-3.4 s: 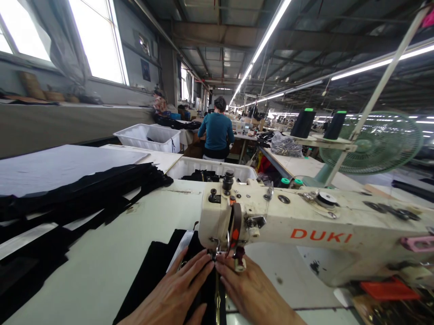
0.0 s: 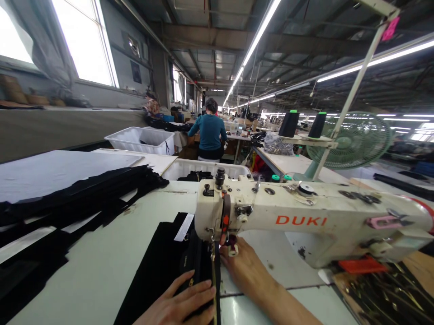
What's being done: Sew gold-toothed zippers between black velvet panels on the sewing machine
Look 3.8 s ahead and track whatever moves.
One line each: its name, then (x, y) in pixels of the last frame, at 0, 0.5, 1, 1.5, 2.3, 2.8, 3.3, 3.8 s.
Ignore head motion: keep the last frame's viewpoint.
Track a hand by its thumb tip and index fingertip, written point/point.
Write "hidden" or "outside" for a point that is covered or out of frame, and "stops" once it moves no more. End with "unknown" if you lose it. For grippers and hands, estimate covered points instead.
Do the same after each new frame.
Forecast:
black velvet panel with leather trim and white label: (170, 271) (169, 281) (167, 281) (170, 280) (172, 247) (172, 241) (175, 231) (176, 230)
gold-toothed black zipper: (215, 284) (216, 305) (215, 303) (216, 298) (214, 263) (212, 253) (213, 244) (214, 245)
left hand: outside/(221, 314) outside/(225, 318) outside/(222, 318) outside/(223, 324) (200, 310)/(222, 279) (198, 301)/(219, 268) (200, 302)/(219, 254) (201, 302)/(215, 253)
right hand: (225, 255)/(215, 250) (224, 249)/(221, 250) (222, 252)/(220, 250) (222, 241)/(220, 234) (229, 266)/(214, 255) (225, 276)/(212, 270) (227, 269)/(209, 260) (228, 266)/(211, 254)

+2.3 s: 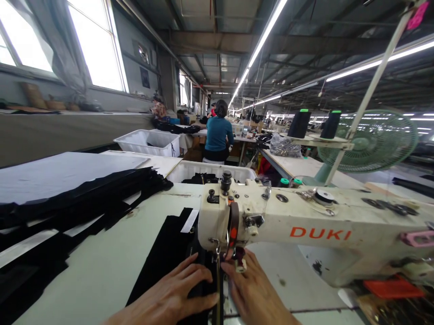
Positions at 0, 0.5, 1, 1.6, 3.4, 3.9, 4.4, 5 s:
black velvet panel with leather trim and white label: (172, 257) (173, 251) (177, 239) (178, 237) (262, 305) (265, 300) (265, 299) (267, 311)
gold-toothed black zipper: (218, 276) (216, 265) (217, 254) (218, 255) (212, 303) (217, 302) (219, 300) (218, 311)
plain black velvet panel: hidden hidden hidden hidden hidden (167, 298) (165, 302) (146, 315)
left hand: outside/(227, 299) (200, 322)/(224, 284) (202, 322)/(224, 268) (203, 322)/(220, 265) unknown
right hand: (235, 279)/(218, 267) (231, 291)/(216, 284) (232, 284)/(213, 272) (234, 280)/(214, 265) outside/(214, 301) (230, 321)/(223, 314) (228, 322)/(217, 299) outside/(215, 303)

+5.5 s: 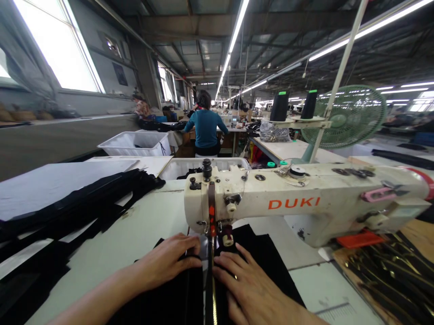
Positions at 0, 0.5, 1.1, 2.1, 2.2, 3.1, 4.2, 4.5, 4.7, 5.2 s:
black velvet panel with leather trim and white label: (258, 275) (256, 271) (257, 273) (253, 265) (252, 264) (250, 253) (266, 295) stops
gold-toothed black zipper: (212, 280) (213, 277) (214, 279) (213, 273) (213, 272) (215, 264) (216, 292) (217, 297) stops
plain black velvet panel: (166, 287) (163, 282) (169, 283) (168, 276) (168, 276) (173, 269) (154, 320) (155, 319) outside outside
left hand: (200, 261)/(195, 260) (192, 280)/(201, 261) (195, 286)/(205, 264) (205, 295)/(216, 261) (204, 294)/(216, 262) (205, 280)/(213, 250) outside outside outside outside
right hand: (232, 298)/(211, 273) (233, 293)/(208, 278) (228, 301)/(205, 282) (225, 286)/(212, 272) (224, 285)/(213, 270) (226, 269)/(213, 256) outside outside outside outside

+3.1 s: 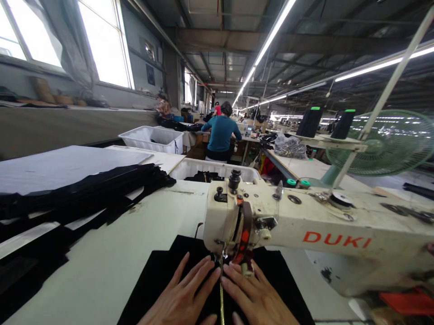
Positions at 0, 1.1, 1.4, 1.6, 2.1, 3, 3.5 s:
black velvet panel with leather trim and white label: (266, 287) outside outside outside outside outside outside
gold-toothed black zipper: (222, 291) outside outside outside outside outside outside
plain black velvet panel: (173, 285) outside outside outside stops
left hand: (207, 308)/(221, 272) outside outside outside outside outside outside
right hand: (234, 301)/(221, 280) outside outside outside outside outside outside

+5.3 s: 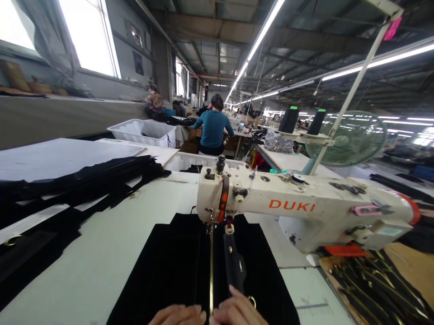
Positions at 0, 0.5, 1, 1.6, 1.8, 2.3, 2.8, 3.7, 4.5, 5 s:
black velvet panel with leather trim and white label: (254, 273) (248, 253) (243, 238) (242, 225) stops
gold-toothed black zipper: (212, 269) (211, 251) (211, 237) (211, 226) (211, 226) (212, 227) (212, 227) (209, 230) stops
plain black velvet panel: hidden hidden hidden (177, 223) (177, 223) (178, 223) (177, 223) (176, 221) (177, 213) (177, 213)

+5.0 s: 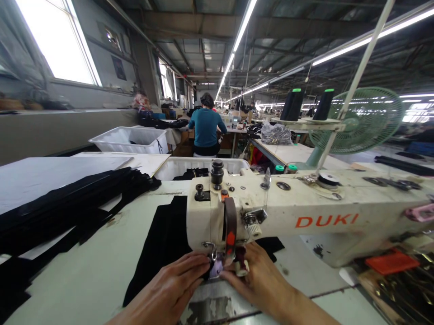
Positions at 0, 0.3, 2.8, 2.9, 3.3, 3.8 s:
black velvet panel with leather trim and white label: (254, 242) (254, 241) outside outside outside outside
gold-toothed black zipper: (212, 256) (211, 256) outside outside outside outside
left hand: (201, 282)/(218, 265) (201, 281)/(214, 261) outside outside outside outside

